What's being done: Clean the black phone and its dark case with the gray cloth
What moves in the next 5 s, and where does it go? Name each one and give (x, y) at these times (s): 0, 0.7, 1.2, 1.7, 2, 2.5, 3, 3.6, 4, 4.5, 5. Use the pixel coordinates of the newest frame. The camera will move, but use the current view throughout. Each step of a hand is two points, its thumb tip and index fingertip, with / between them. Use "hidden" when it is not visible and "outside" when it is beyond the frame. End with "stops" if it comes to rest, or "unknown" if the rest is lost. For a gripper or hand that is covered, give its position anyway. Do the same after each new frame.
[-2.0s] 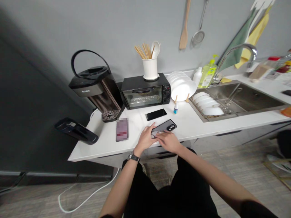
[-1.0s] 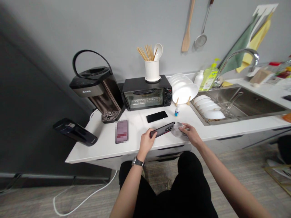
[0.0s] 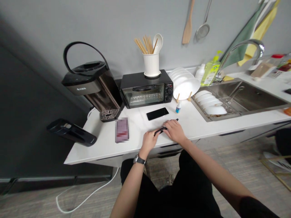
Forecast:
gray cloth: (164, 127) (168, 121) (162, 125) (156, 127) (172, 118) (167, 122) (150, 133) (155, 131) (162, 124) (170, 119) (172, 119)
right hand: (162, 130)/(161, 126) (162, 125)/(165, 122) (157, 133)/(157, 125) (148, 143)/(147, 130) (168, 120)/(167, 120) (165, 123)/(165, 122) (150, 141)/(150, 126) (155, 140)/(154, 127) (152, 142)/(155, 127) (156, 135)/(161, 123) (164, 128)/(168, 120)

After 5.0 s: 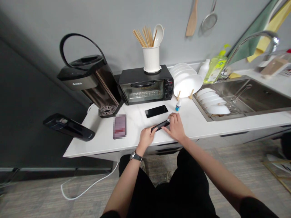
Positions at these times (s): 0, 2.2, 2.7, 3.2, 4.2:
gray cloth: (170, 117) (167, 121) (159, 124) (157, 126) (160, 125)
right hand: (162, 126)/(166, 118) (162, 123)/(164, 120) (156, 130)/(156, 122) (150, 134)/(150, 123) (145, 138)/(144, 128)

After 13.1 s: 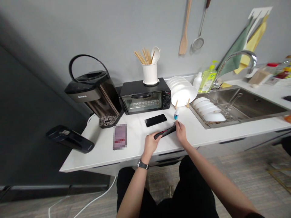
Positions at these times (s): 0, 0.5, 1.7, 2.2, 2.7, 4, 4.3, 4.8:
gray cloth: (176, 124) (170, 126) (164, 130) (173, 125) (163, 131) (172, 125) (169, 130) (167, 131)
left hand: (162, 135)/(162, 133) (160, 136)/(162, 135) (157, 138)/(159, 136) (163, 135)/(163, 133) unknown
right hand: (177, 119)/(177, 126) (164, 134)/(159, 129) (153, 142)/(147, 135) (171, 125)/(168, 126) (154, 141)/(149, 135) (169, 128)/(168, 127) (166, 130)/(162, 127) (165, 135)/(162, 129)

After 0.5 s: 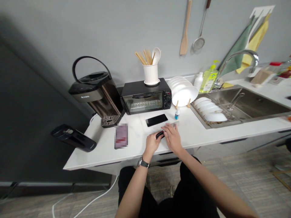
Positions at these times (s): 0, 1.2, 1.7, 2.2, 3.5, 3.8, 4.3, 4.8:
gray cloth: (170, 126) (164, 129) (173, 125) (163, 131) (172, 125) (169, 129) (167, 130) (169, 126)
right hand: (164, 133)/(159, 129) (153, 141)/(147, 134) (171, 125)/(168, 126) (154, 141)/(149, 134) (169, 127)/(168, 126) (166, 129)/(162, 127) (165, 134)/(162, 129) (168, 126)/(165, 126)

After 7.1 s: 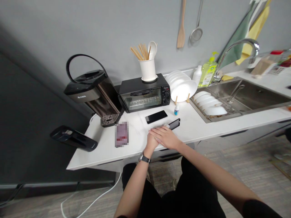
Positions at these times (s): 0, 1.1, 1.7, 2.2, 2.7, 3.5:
gray cloth: (165, 126) (173, 122) (167, 127) (176, 121) (166, 126) (165, 127)
left hand: (159, 135)/(161, 132) (163, 131)/(164, 130) (159, 135)/(161, 133) (164, 131)/(165, 129) (159, 134)/(161, 132) (159, 134)/(161, 132)
right hand: (154, 140)/(148, 132) (170, 125)/(169, 125) (155, 136)/(151, 131) (175, 121)/(172, 123) (154, 137)/(149, 131) (153, 138)/(147, 132)

